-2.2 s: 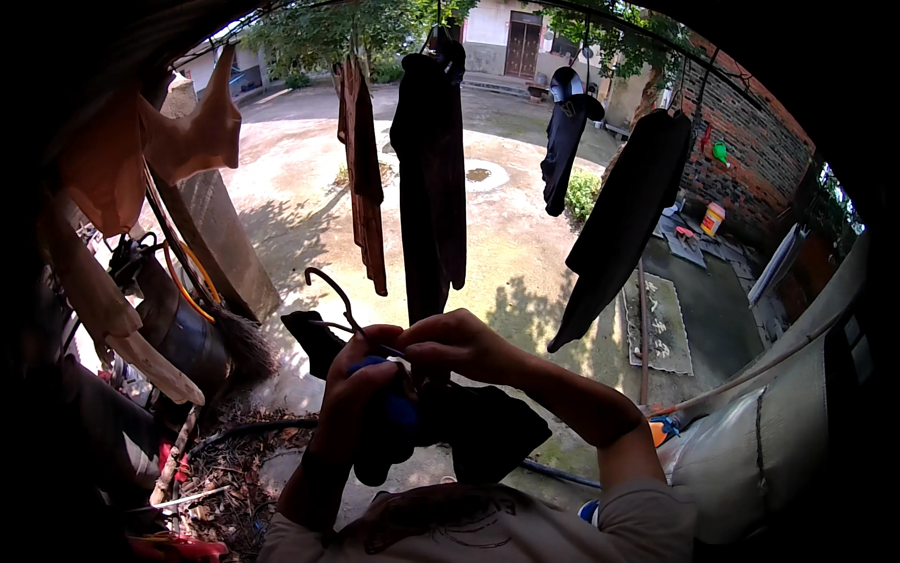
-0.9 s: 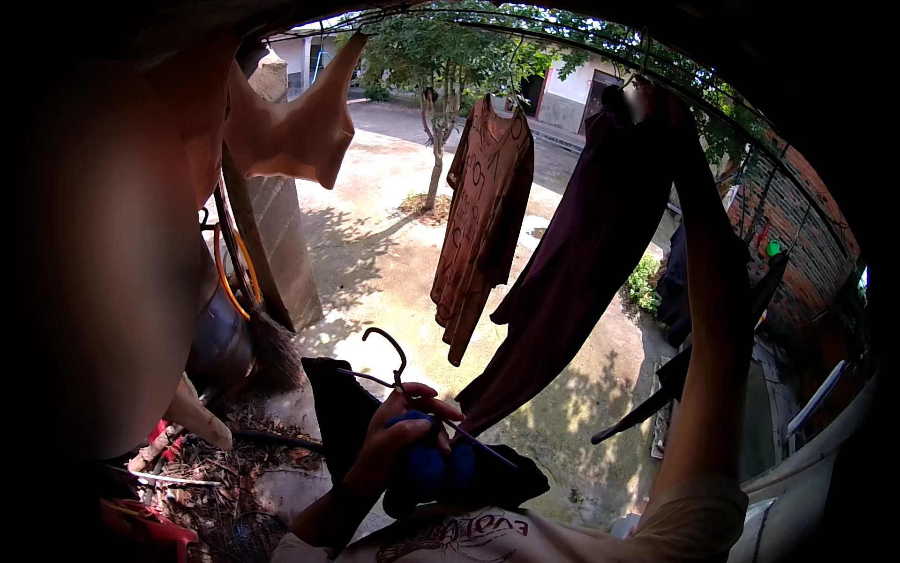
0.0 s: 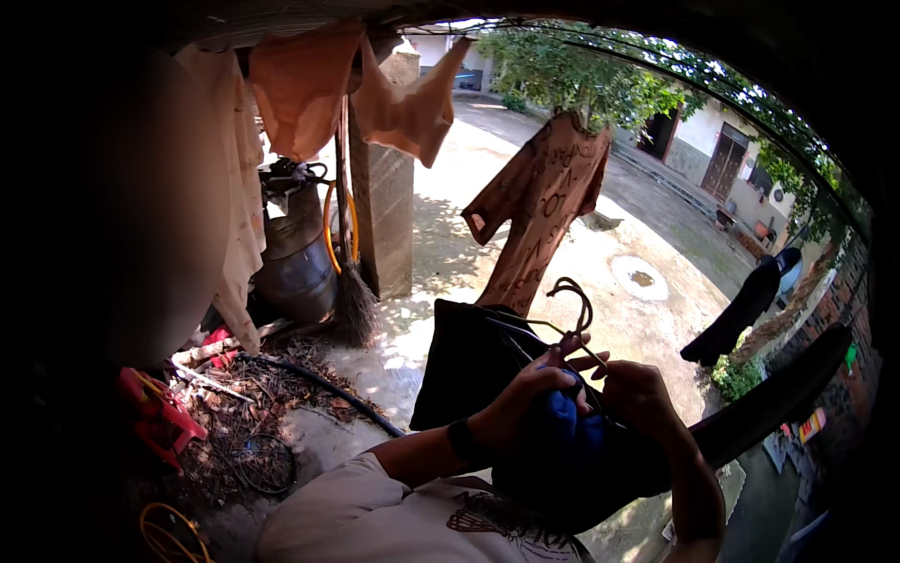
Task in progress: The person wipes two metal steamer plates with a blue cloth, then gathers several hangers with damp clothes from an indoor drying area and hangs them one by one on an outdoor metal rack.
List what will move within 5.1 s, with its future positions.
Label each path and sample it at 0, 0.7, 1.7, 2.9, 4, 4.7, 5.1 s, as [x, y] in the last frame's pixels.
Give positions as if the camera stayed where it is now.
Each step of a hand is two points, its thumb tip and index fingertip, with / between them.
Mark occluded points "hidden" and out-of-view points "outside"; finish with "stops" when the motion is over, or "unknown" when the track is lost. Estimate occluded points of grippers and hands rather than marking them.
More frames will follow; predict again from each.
blue cloth with black trim: [565, 429] [559, 455] [559, 472] [676, 433] [620, 228] [555, 171] [525, 144]
black pants on purple hanger: [471, 373] [511, 381] [517, 386] [652, 375] [604, 199] [536, 156] [509, 131]
maroon pants on yellow-green hanger: [612, 464] [627, 490] [615, 514] [707, 451] [643, 237] [574, 179] [538, 152]
dark boxer briefs on blue hanger: [741, 310] [717, 295] [587, 473] [706, 430] [619, 214] [544, 161] [517, 141]
left hand: [569, 380]/[593, 345] [558, 408]/[587, 367] [573, 423]/[605, 392] [687, 396]/[703, 382] [618, 210]/[620, 208] [548, 159]/[546, 158] [519, 136]/[511, 134]
right hand: [604, 382]/[595, 379] [771, 205]/[764, 205] [598, 428]/[588, 430] [745, 428]/[748, 418] [629, 229]/[625, 229] [556, 170]/[552, 171] [523, 143]/[519, 144]

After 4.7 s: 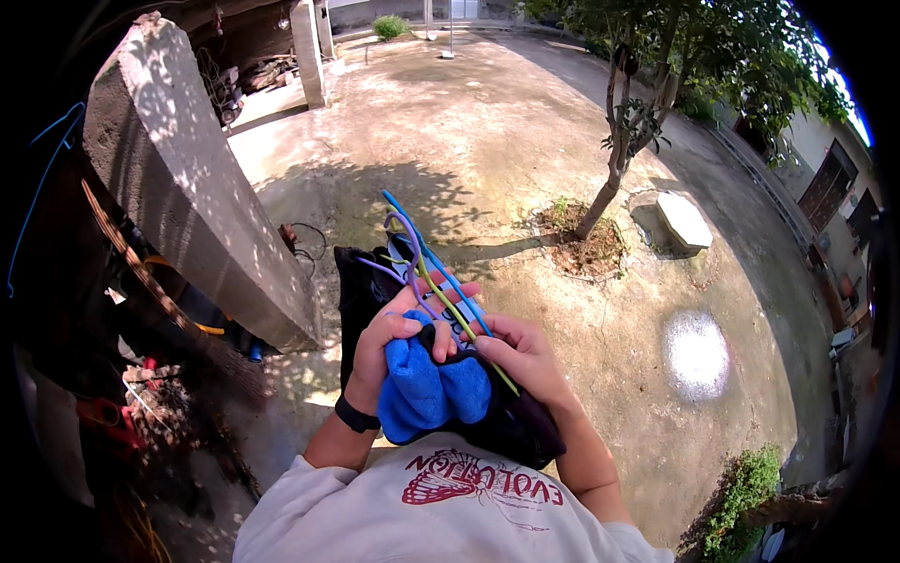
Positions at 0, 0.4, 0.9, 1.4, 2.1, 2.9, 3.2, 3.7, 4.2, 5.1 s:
blue cloth with black trim: [429, 387] [456, 161] [453, 89] [465, 52] [472, 35] [472, 24] [467, 23] [461, 19] [461, 17] [478, 12]
black pants on purple hanger: [366, 296] [402, 120] [417, 70] [445, 40] [460, 28] [462, 18] [458, 17] [454, 15] [463, 12] [475, 9]
maroon pants on yellow-green hanger: [523, 426] [521, 164] [492, 88] [488, 52] [487, 34] [486, 25] [480, 23] [472, 19] [472, 21] [486, 14]
dark boxer briefs on blue hanger: [443, 289] [455, 133] [444, 75] [464, 45] [472, 32] [470, 20] [465, 20] [462, 16] [462, 14] [480, 11]
left hand: [411, 324]/[451, 276] [434, 132]/[435, 119] [438, 73]/[437, 69] [460, 42]/[464, 44] [470, 29]/[473, 31] [469, 19]/[469, 22] [463, 19]/[463, 21] [459, 16]/[461, 18] [458, 13]/[458, 15] [476, 10]/[479, 11]
right hand: [476, 344]/[462, 338] [470, 149]/[458, 150] [459, 83]/[453, 85] [476, 54]/[471, 55] [481, 38]/[478, 39] [477, 25]/[474, 26] [470, 24]/[468, 25] [467, 19]/[464, 21] [465, 16]/[463, 17] [482, 12]/[481, 13]

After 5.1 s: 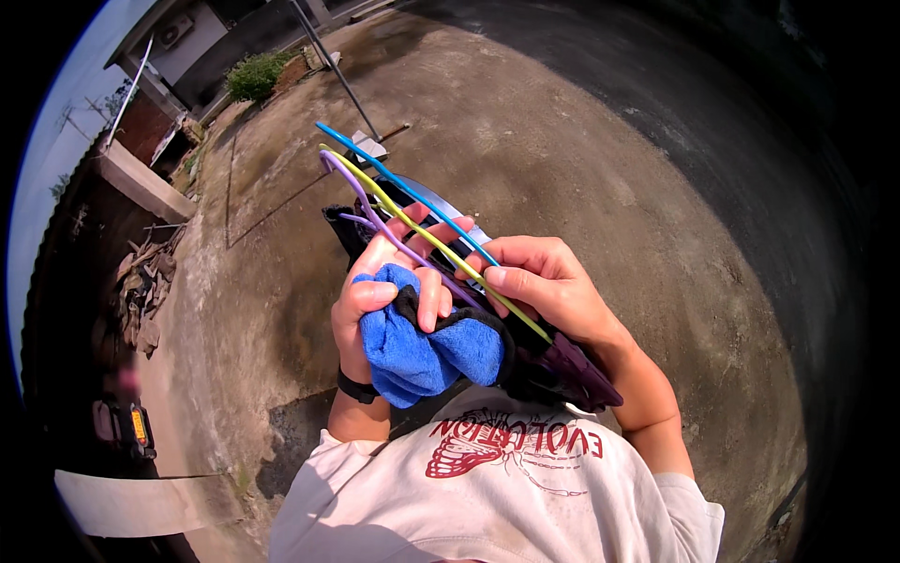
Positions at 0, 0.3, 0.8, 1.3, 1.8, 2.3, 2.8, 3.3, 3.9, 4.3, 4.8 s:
blue cloth with black trim: [426, 348] [432, 114] [446, 19] outside outside outside outside outside outside stops
black pants on purple hanger: [352, 232] [361, 90] [402, 18] [407, 4] [382, 4] [359, 1] [339, 2] [328, 10] [315, 11] [312, 9] [341, 9]
maroon pants on yellow-green hanger: [570, 373] [547, 250] [539, 128] [507, 88] [469, 59] [439, 49] [392, 48] [383, 39] [358, 41] [344, 45] [337, 47]
dark boxer briefs on blue hanger: [443, 225] [422, 78] [450, 19] [443, 3] outside outside outside [345, 5] [307, 10] [302, 19] [302, 19]
left hand: [378, 288]/[425, 211] [395, 75]/[413, 63] [428, 5]/[435, 3] outside outside outside outside outside outside stops
right hand: [488, 276]/[468, 285] [462, 66]/[452, 89] [467, 9]/[462, 15] outside outside outside outside outside [303, 1]/[300, 3] [304, 7]/[301, 8] [321, 1]/[323, 3]

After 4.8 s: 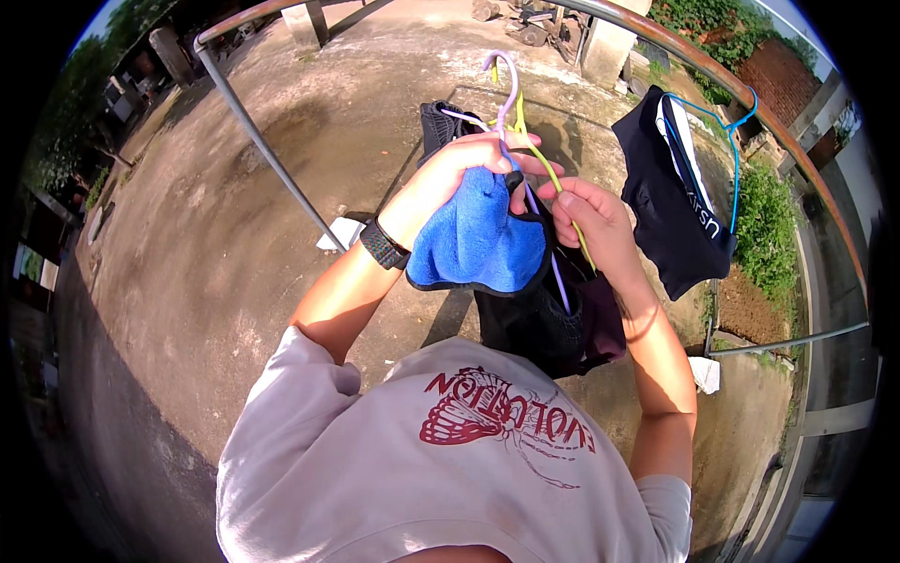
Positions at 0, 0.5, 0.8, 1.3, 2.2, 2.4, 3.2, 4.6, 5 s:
blue cloth with black trim: [478, 239] [346, 194] [307, 172] [274, 124] [323, 79] [306, 97] [259, 333] [124, 232] [139, 179]
black pants on purple hanger: [520, 310] [422, 268] [371, 238] [327, 207] [370, 170] [359, 159] [315, 169] hidden hidden
maroon pants on yellow-green hanger: [593, 317] [528, 179] [504, 150] [502, 170] [529, 175] [529, 175] [529, 175] hidden hidden
left hand: [499, 164]/[540, 146] [345, 124]/[384, 104] [308, 111]/[343, 90] [282, 64]/[317, 46] [340, 38]/[360, 39] [297, 53]/[313, 48] [232, 329]/[250, 326] [129, 228]/[130, 224] [126, 181]/[133, 178]
right hand: [563, 195]/[543, 199] [511, 62]/[490, 61] [480, 40]/[469, 40] [382, 74]/[395, 58] [339, 79]/[345, 74] [332, 86]/[341, 75] [264, 315]/[264, 314] [121, 231]/[121, 224] [147, 161]/[149, 167]

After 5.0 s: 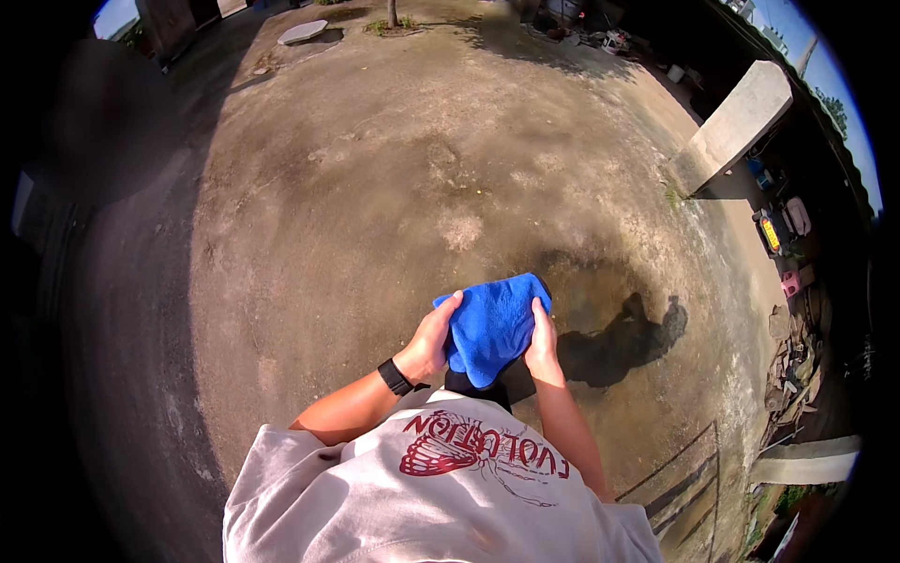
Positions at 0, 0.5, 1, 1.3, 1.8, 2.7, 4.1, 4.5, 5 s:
blue cloth with black trim: [492, 327] [488, 130] [502, 40] [505, 34] [493, 9] outside outside outside outside
left hand: [462, 296]/[482, 306] [458, 116]/[471, 126] [475, 35]/[480, 46] [493, 33]/[493, 35] [486, 12]/[490, 18] outside outside outside outside
right hand: [538, 298]/[521, 295] [519, 121]/[505, 122] [515, 31]/[510, 33] [522, 28]/[521, 28] outside outside outside outside outside

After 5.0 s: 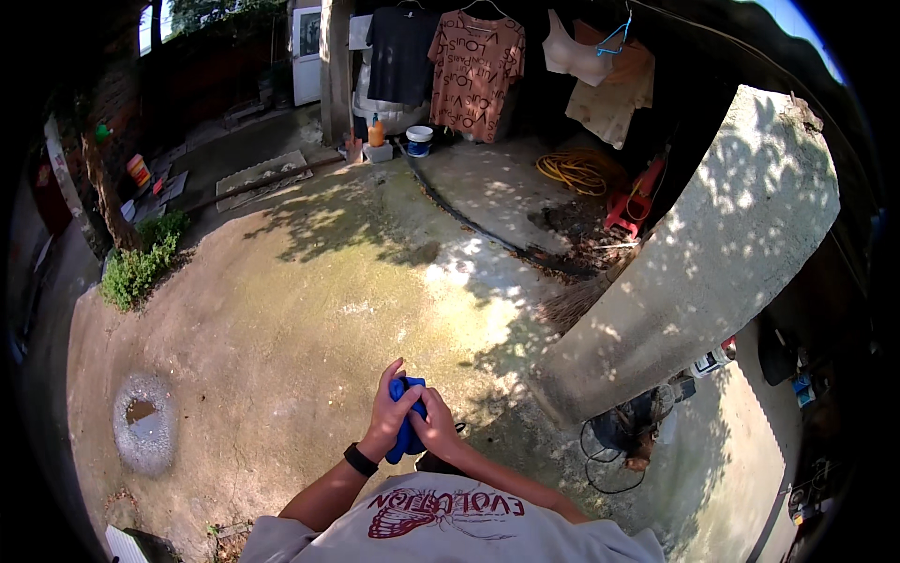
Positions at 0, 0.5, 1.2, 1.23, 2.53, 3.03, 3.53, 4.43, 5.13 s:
blue cloth with black trim: [406, 417] [363, 277] [359, 173] [360, 171] [414, 108] [452, 108] [480, 107] [524, 100] [557, 92]
left hand: [409, 384]/[401, 367] [354, 262]/[353, 254] [358, 163]/[360, 163] [359, 161]/[360, 161] [419, 101]/[419, 102] [461, 104]/[461, 104] [489, 103]/[488, 103] [537, 100]/[536, 101] [569, 91]/[569, 93]
right hand: [408, 414]/[412, 390] [372, 281]/[360, 265] [368, 171]/[364, 168] [370, 169]/[365, 167] [470, 88]/[486, 88] [490, 100]/[504, 102] [515, 103]/[527, 106] [550, 72]/[556, 77] [624, 30]/[628, 29]

